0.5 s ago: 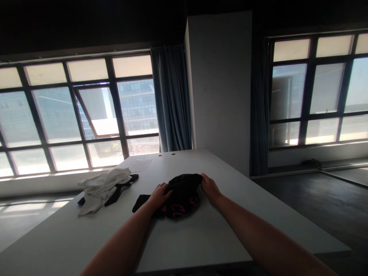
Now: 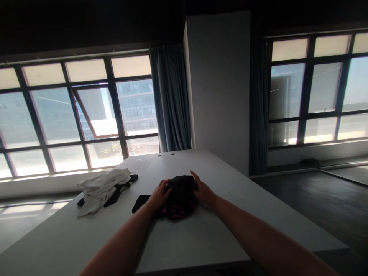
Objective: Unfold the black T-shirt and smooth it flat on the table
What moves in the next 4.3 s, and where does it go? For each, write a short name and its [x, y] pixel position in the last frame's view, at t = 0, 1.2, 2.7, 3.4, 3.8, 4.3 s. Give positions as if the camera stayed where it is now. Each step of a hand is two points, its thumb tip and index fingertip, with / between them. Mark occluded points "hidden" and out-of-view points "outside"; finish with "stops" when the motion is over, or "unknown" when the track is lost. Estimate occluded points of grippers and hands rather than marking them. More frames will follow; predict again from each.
left hand: [171, 189]/[172, 183] [176, 189]/[178, 188] stops
right hand: [191, 190]/[191, 170] [188, 198]/[183, 193] [191, 198]/[187, 198] [194, 200]/[192, 199] [194, 198]/[193, 201] [191, 200]/[189, 199]

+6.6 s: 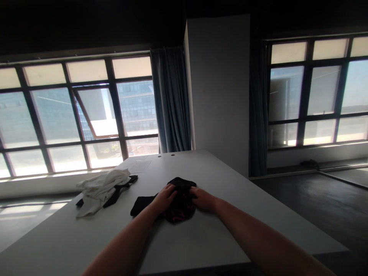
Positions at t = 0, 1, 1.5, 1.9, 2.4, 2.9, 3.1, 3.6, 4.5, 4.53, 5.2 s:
black T-shirt with pink print: [180, 200] [178, 200] stops
left hand: [177, 191]/[179, 190] [171, 188]/[169, 193] [165, 182]/[163, 187] [155, 182]/[154, 187] [161, 181]/[162, 182] [172, 194]/[172, 185] [172, 194]/[172, 187] [173, 194]/[172, 189] [173, 195]/[170, 194] [173, 195]/[170, 194] [170, 192]/[167, 190]
right hand: [194, 200]/[186, 198] [193, 196]/[191, 194] [192, 195]/[188, 193] [189, 193]/[188, 193] [188, 194]/[185, 193] [187, 196]/[183, 190] [187, 196]/[183, 191] [187, 197]/[184, 192] [190, 197]/[189, 196] [190, 197]/[189, 196] [189, 196]/[186, 194]

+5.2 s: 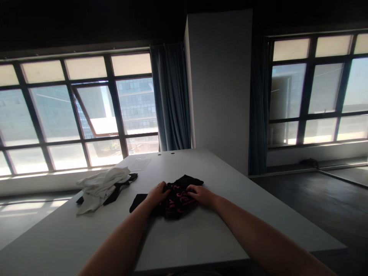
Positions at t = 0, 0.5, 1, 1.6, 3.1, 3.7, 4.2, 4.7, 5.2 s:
black T-shirt with pink print: [175, 197] [170, 194] [167, 192] [165, 192] [169, 193] stops
left hand: [169, 190]/[167, 188] [159, 182]/[157, 181] [152, 179]/[150, 179] [143, 183]/[141, 180] [168, 190]/[168, 196] stops
right hand: [188, 194]/[185, 192] [188, 200]/[184, 184] [190, 198]/[184, 182] [196, 190]/[194, 188] [191, 190]/[192, 194] [189, 194]/[189, 193] stops

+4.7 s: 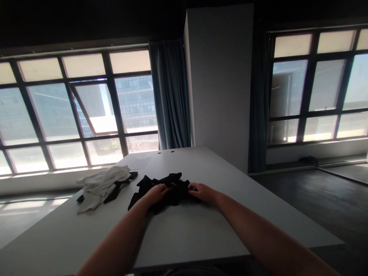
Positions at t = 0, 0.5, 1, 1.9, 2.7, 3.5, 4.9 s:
left hand: [169, 189]/[167, 193] [168, 189]/[167, 193] [168, 189]/[167, 193] [168, 189]/[168, 193] [168, 189]/[168, 192] [168, 189]/[168, 193] [160, 181]/[160, 184]
right hand: [189, 193]/[189, 191] [189, 193]/[189, 191] [189, 193]/[189, 191] [189, 193]/[189, 191] [189, 193]/[189, 191] [189, 193]/[189, 191] [197, 182]/[197, 185]

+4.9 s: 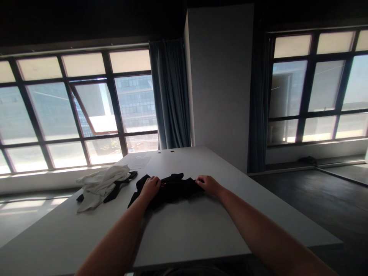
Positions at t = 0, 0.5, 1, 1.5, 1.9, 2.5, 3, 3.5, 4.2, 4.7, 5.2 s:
left hand: [160, 181]/[160, 184] [158, 182]/[158, 185] [161, 186]/[161, 188] [161, 187]/[161, 188] [162, 187]/[161, 188] [160, 181]/[158, 186] [161, 183]/[159, 187] [163, 187]/[161, 190] stops
right hand: [197, 182]/[197, 184] [200, 177]/[201, 180] [185, 194]/[187, 196] [186, 206]/[181, 198] [188, 201]/[186, 199] [197, 182]/[195, 183] [191, 192]/[191, 193] [189, 200]/[187, 196] stops

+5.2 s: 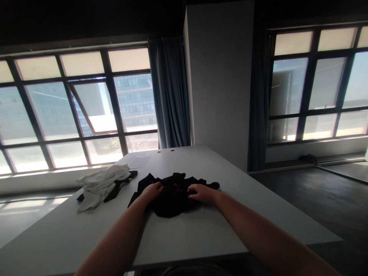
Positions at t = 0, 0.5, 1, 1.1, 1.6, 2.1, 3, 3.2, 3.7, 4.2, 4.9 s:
left hand: [164, 187]/[162, 190] [164, 187]/[162, 189] [164, 187]/[162, 189] [164, 187]/[162, 189] [166, 185]/[165, 189] [178, 210]/[181, 201] [172, 206]/[176, 193] [171, 203]/[175, 193] [165, 189]/[167, 187] [176, 196]/[173, 199] [169, 189]/[169, 191]
right hand: [189, 198]/[187, 195] [189, 198]/[187, 195] [189, 198]/[187, 195] [189, 198]/[187, 195] [190, 200]/[187, 196] [190, 194]/[189, 194] [192, 187]/[191, 185] [190, 190]/[187, 188] [185, 199]/[183, 199] [186, 201]/[184, 196] [189, 190]/[186, 190]

